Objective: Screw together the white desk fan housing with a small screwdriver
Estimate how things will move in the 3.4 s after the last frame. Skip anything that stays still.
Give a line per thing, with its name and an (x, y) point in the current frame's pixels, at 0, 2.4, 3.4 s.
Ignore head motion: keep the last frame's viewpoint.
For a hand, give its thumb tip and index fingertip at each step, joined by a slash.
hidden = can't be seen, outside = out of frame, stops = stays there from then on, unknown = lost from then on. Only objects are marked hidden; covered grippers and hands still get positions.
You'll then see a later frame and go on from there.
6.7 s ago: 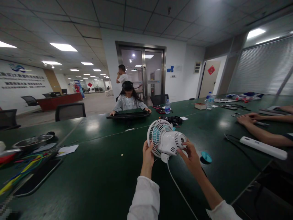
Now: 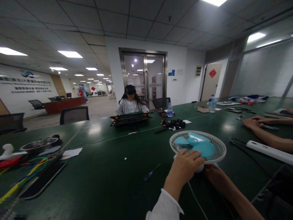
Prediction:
white desk fan with teal blades: (198, 149) (189, 143) (189, 146)
right hand: (203, 167)/(202, 164) (187, 159)/(195, 143) (189, 162)/(196, 149)

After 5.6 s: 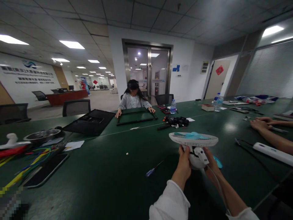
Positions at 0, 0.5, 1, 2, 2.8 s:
white desk fan with teal blades: (195, 147) (199, 143) (192, 146) (201, 143) (191, 140)
left hand: (187, 147)/(185, 144) (190, 145)/(188, 140) (190, 151)/(185, 147) (195, 147)/(188, 143) (181, 137)/(186, 141)
right hand: (204, 147)/(196, 142) (208, 145)/(203, 141) (200, 148)/(205, 146) (209, 146)/(212, 145) (208, 142)/(199, 137)

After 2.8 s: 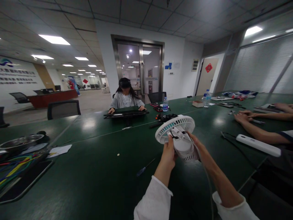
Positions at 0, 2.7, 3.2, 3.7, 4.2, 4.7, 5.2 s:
white desk fan with teal blades: (179, 136) (171, 143) (171, 143) (170, 142) (174, 138) (176, 136) (174, 135)
small blue-handled screwdriver: (145, 168) hidden (183, 117) (190, 128) (199, 143) (217, 167) (202, 175)
left hand: (170, 134)/(175, 138) (172, 162)/(167, 156) (174, 149)/(165, 141) (181, 152)/(165, 134) (187, 159)/(173, 140) (181, 158)/(178, 142) (180, 156)/(174, 142)
right hand: (194, 138)/(186, 133) (140, 175)/(139, 169) (175, 116)/(175, 117) unknown

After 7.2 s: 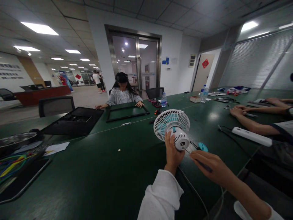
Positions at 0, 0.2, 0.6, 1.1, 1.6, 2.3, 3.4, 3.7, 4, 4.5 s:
small blue-handled screwdriver: (199, 161) (199, 158) (196, 148) (198, 168) (203, 163) (200, 159) (198, 168) (200, 161) (202, 152) (190, 158)
right hand: (195, 161)/(188, 160) (194, 157)/(189, 160) (190, 150)/(192, 155) (196, 166)/(188, 163) (195, 161)/(193, 159) (198, 157)/(196, 156) (197, 166)/(187, 162) (197, 159)/(189, 159) (195, 155)/(193, 156) (182, 151)/(187, 157)

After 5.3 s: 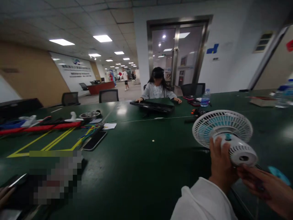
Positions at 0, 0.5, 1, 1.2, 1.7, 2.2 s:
small blue-handled screwdriver: hidden hidden (257, 178) (257, 178) outside outside
left hand: (247, 166)/(229, 145) (244, 164)/(228, 144) (242, 163)/(228, 145) (241, 163)/(228, 145) (237, 163)/(229, 144) (238, 163)/(229, 144)

